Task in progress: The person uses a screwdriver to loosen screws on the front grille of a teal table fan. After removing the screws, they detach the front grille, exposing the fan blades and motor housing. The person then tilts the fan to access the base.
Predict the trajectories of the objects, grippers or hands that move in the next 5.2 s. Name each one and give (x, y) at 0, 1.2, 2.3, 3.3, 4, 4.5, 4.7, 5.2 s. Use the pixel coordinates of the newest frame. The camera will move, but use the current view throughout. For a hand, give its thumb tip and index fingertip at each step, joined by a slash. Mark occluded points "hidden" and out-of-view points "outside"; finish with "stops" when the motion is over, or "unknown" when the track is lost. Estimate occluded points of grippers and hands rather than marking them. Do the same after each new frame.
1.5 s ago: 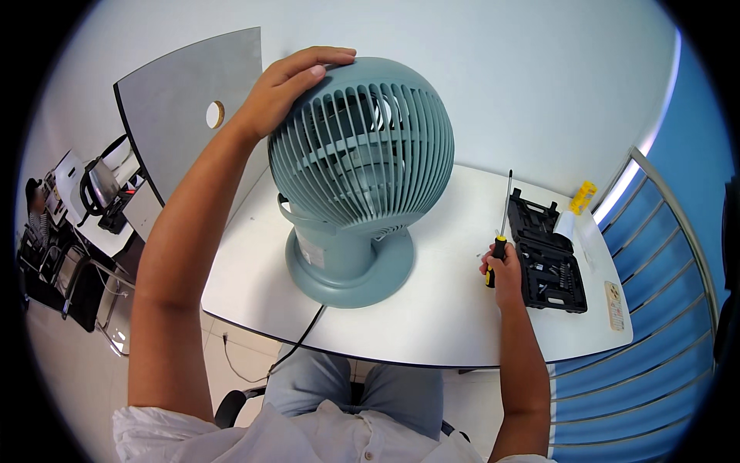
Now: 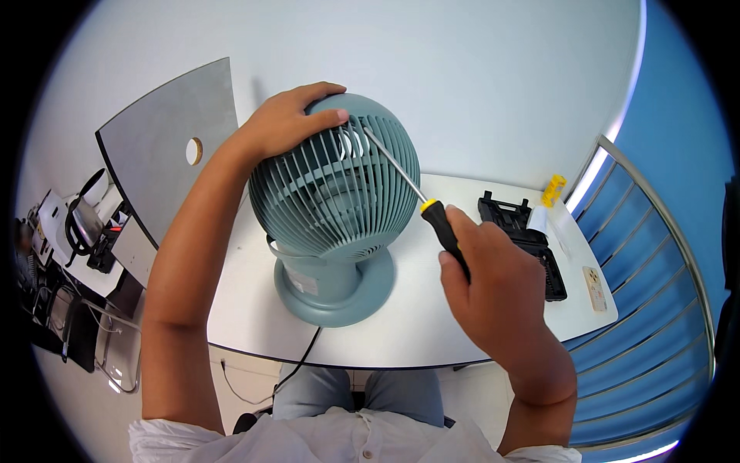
black and yellow screwdriver: (427, 205) (394, 221) (391, 222) (398, 214) (402, 211) (419, 197) (423, 203) (429, 223)
left hand: (345, 115)/(339, 92) (335, 112)/(334, 92) (332, 112)/(332, 93) (334, 111)/(335, 93) (343, 113)/(337, 90) (341, 113)/(342, 85) (388, 196)/(429, 170) (417, 241)/(432, 217)
right hand: (447, 262)/(454, 213) (396, 272)/(416, 229) (389, 272)/(411, 231) (403, 260)/(421, 230) (410, 254)/(425, 244) (434, 242)/(455, 219) (437, 248)/(458, 225) (472, 262)/(464, 245)

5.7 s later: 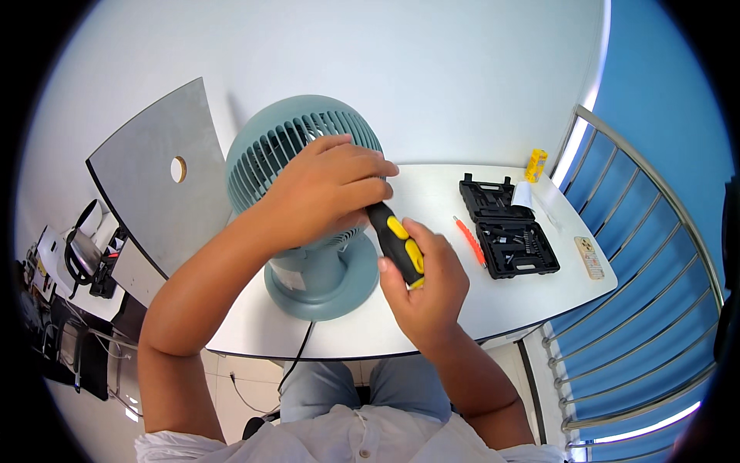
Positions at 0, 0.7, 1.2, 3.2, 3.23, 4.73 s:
black and yellow screwdriver: (372, 204) (358, 210) (360, 212) (367, 197) (366, 198) (393, 177)
left hand: (363, 215)/(378, 194) (303, 107)/(306, 96) (303, 109)/(304, 98) (304, 111)/(305, 97) (304, 111)/(305, 97) (315, 109)/(310, 95)
right hand: (381, 260)/(405, 224) (366, 281)/(367, 248) (379, 280)/(376, 251) (359, 309)/(392, 235) (360, 312)/(392, 236) (424, 228)/(435, 208)

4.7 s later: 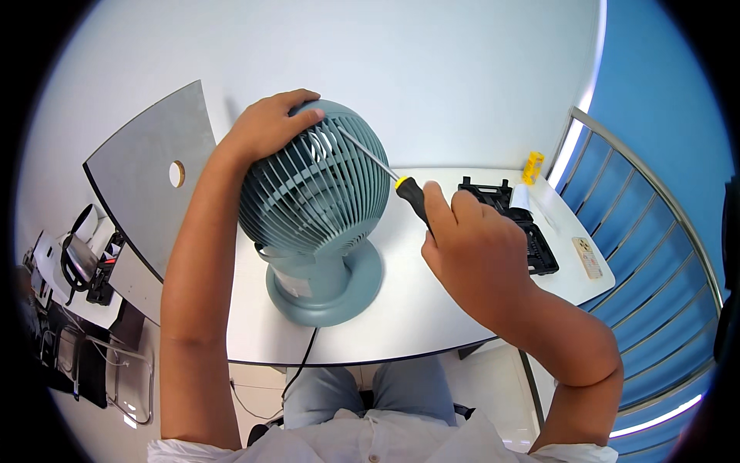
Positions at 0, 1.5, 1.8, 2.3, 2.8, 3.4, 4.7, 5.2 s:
black and yellow screwdriver: (400, 182) (390, 197) (385, 215) (388, 212) (385, 211) (382, 215) (384, 211) (395, 199)
right hand: (431, 232)/(442, 213) (423, 222)/(411, 230) (417, 258)/(392, 241) (419, 258)/(394, 242) (414, 255)/(390, 240) (401, 264)/(397, 239) (414, 241)/(377, 247) (409, 239)/(428, 232)

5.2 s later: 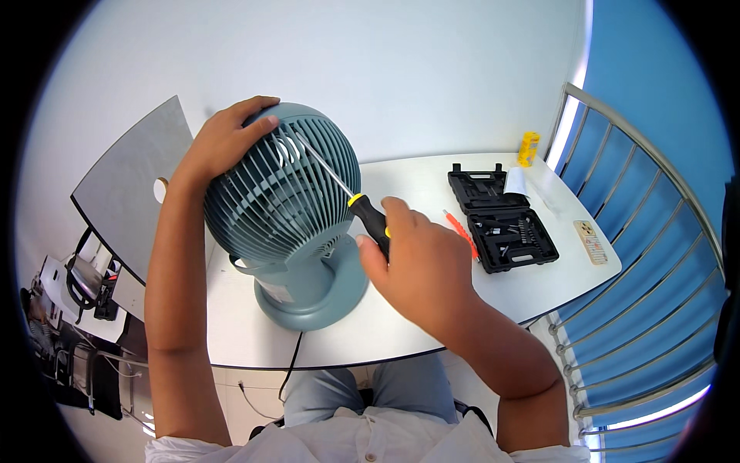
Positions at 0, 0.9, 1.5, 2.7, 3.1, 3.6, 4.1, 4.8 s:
black and yellow screwdriver: (355, 199) (372, 193) (368, 193) (378, 187) (377, 187) (373, 192) (374, 190) (381, 187)
right hand: (372, 240)/(394, 232) (399, 219)/(394, 231) (391, 220)/(397, 230) (403, 213)/(413, 225) (399, 228)/(413, 218) (393, 224)/(401, 230) (397, 220)/(402, 225) (399, 223)/(416, 220)

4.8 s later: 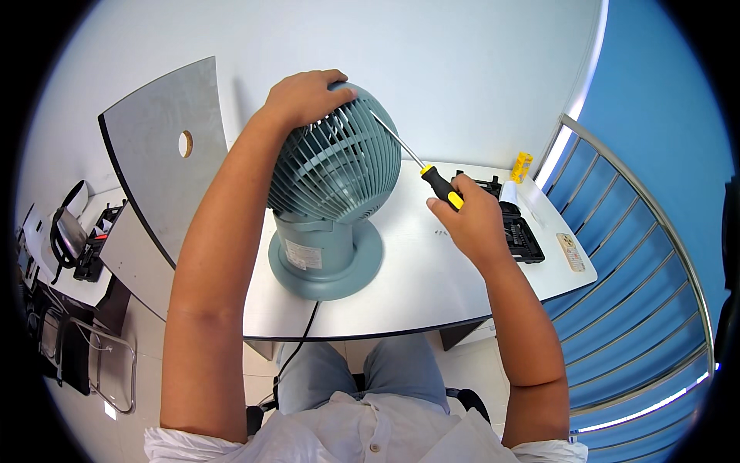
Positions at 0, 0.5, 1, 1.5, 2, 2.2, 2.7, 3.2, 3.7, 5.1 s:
black and yellow screwdriver: (425, 169) (419, 174) (419, 174) (416, 176) (414, 178) (413, 180) (410, 179) (407, 179) (414, 175) (418, 187)
right hand: (437, 200)/(449, 200) (432, 206)/(436, 202) (430, 203)/(434, 201) (425, 198)/(430, 202) (435, 200)/(429, 210) (424, 202)/(426, 205) (429, 207)/(423, 204) (433, 201)/(414, 203) (442, 196)/(422, 207) (428, 218)/(427, 212)

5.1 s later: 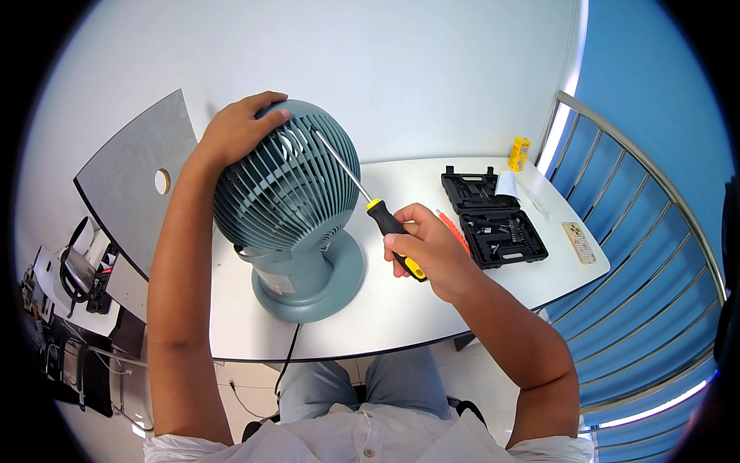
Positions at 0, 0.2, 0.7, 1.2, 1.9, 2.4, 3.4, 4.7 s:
teal table fan: (293, 207) (293, 207) (289, 208) (289, 208) (289, 208) (295, 208) (289, 208) (274, 212)
black and yellow screwdriver: (373, 204) (384, 207) (439, 273) (492, 282) (483, 291) (434, 266) (453, 256) (450, 260)
small metal screw: (314, 130) (323, 124) (385, 186) (429, 235) hidden hidden hidden hidden
left hand: (284, 113)/(281, 100) (285, 113)/(280, 99) (381, 199)/(378, 184) (422, 234)/(423, 233) (426, 226)/(426, 202) (286, 138)/(263, 104) (274, 152)/(262, 108) (422, 259)/(411, 234)
right hand: (385, 238)/(389, 228) (394, 243)/(398, 231) (453, 310)/(451, 292) (490, 313)/(492, 300) (488, 315)/(488, 301) (445, 288)/(445, 273) (461, 277)/(464, 262) (459, 279)/(461, 264)

